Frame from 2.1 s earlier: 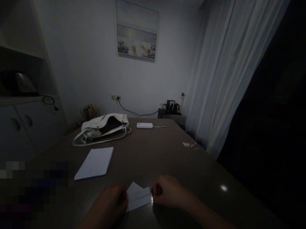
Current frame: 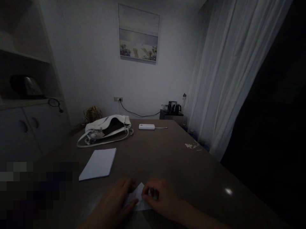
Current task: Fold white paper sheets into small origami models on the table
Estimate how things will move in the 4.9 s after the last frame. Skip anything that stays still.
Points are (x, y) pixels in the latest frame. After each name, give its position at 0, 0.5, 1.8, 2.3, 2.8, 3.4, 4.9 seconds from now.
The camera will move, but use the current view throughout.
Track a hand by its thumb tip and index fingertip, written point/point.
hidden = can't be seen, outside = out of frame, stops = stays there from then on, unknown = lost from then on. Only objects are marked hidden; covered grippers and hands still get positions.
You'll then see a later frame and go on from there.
folded white paper: (139, 198) (140, 199) (142, 187) (141, 188) (140, 187) (140, 195) (140, 190)
left hand: (133, 197)/(136, 189) (133, 202)/(135, 191) (138, 197)/(138, 183) (138, 198)/(140, 181) (136, 197)/(138, 178) (138, 206)/(145, 178) (139, 194)/(140, 187)
right hand: (145, 197)/(143, 197) (145, 205)/(147, 190) (151, 180)/(148, 179) (148, 188)/(144, 182) (147, 194)/(144, 187) (146, 202)/(141, 193) (147, 186)/(148, 182)

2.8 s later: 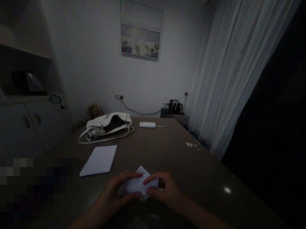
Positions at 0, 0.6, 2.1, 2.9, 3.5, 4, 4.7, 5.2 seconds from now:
folded white paper: (140, 184) (140, 193) (140, 187) (139, 203) (138, 205) (138, 207) (138, 209) (139, 216)
left hand: (137, 194)/(139, 175) (138, 202)/(145, 176) (139, 191)/(141, 185) (141, 190)/(147, 202) (142, 190)/(147, 201) (143, 191)/(149, 205) (143, 193)/(148, 207) (142, 201)/(144, 213)
right hand: (147, 191)/(144, 184) (146, 199)/(142, 190) (147, 183)/(149, 179) (144, 188)/(147, 187) (143, 190)/(145, 188) (145, 186)/(145, 190) (145, 189)/(147, 194) (144, 197)/(144, 201)

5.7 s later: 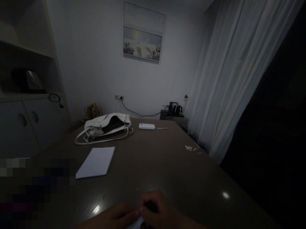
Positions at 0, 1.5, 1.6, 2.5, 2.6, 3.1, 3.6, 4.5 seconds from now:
folded white paper: (137, 225) (139, 222) (139, 220) (139, 195) (139, 188) (138, 173) (138, 175) (140, 172)
right hand: (139, 212)/(142, 219) (142, 217)/(141, 219) (143, 213)/(143, 214) (146, 187)/(146, 192) (145, 182)/(144, 186) (140, 166)/(140, 169) (140, 168)/(140, 169) (142, 166)/(142, 168)

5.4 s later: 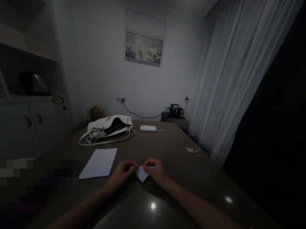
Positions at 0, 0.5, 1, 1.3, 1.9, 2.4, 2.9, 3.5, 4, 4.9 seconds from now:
folded white paper: (142, 172) (143, 171) (143, 171) (143, 170) (142, 169) (143, 170) (143, 169) (143, 170) (142, 171) (139, 165)
left hand: (140, 165)/(138, 171) (139, 164)/(139, 169) (139, 165)/(137, 170) (138, 163)/(138, 168) (137, 162)/(135, 167) (136, 162)/(134, 167) (135, 162)/(133, 165) (137, 163)/(135, 167) (138, 164)/(137, 169) (138, 162)/(137, 164)
right hand: (144, 167)/(144, 168) (144, 166)/(145, 167) (144, 165)/(145, 167) (145, 165)/(146, 166) (145, 164)/(146, 166) (145, 164)/(146, 166) (145, 164)/(146, 166) (144, 165)/(145, 167) (143, 166)/(144, 167) (147, 158)/(145, 164)

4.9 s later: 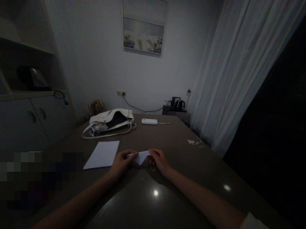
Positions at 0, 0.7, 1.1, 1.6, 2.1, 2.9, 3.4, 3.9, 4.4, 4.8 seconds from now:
folded white paper: (141, 156) (140, 159) (140, 159) (140, 158) (139, 158) (140, 155) (140, 153) (140, 158) (140, 165) (139, 162)
left hand: (140, 153)/(138, 155) (141, 156)/(139, 157) (141, 155)/(139, 157) (140, 155)/(139, 156) (140, 155)/(139, 156) (136, 151)/(136, 152) (133, 149)/(133, 156) (139, 154)/(137, 156) (142, 158)/(141, 161) (140, 155)/(139, 158)
right hand: (148, 149)/(147, 156) (146, 153)/(145, 157) (146, 153)/(144, 157) (147, 151)/(145, 157) (147, 151)/(146, 158) (148, 151)/(148, 155) (150, 150)/(150, 154) (147, 153)/(146, 157) (143, 158)/(143, 161) (146, 154)/(147, 159)

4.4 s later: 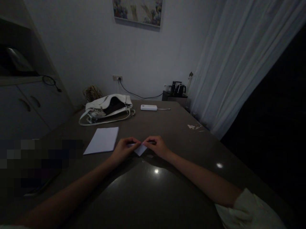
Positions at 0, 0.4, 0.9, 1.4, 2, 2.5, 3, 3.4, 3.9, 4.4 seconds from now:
folded white paper: (140, 149) (140, 147) (141, 141) (139, 135) (146, 135) stops
left hand: (142, 143)/(141, 145) (140, 140)/(139, 143) (137, 137)/(136, 139) (132, 133)/(132, 136) (142, 145)/(144, 141) (143, 145)/(142, 143) (143, 144)/(142, 142) stops
right hand: (143, 143)/(143, 145) (146, 139)/(147, 143) (150, 133)/(151, 139) (153, 131)/(155, 132) (146, 138)/(145, 139) (143, 142)/(143, 141) (143, 143)/(143, 141) (143, 143)/(142, 141) (143, 143)/(142, 140) (144, 142)/(144, 137)

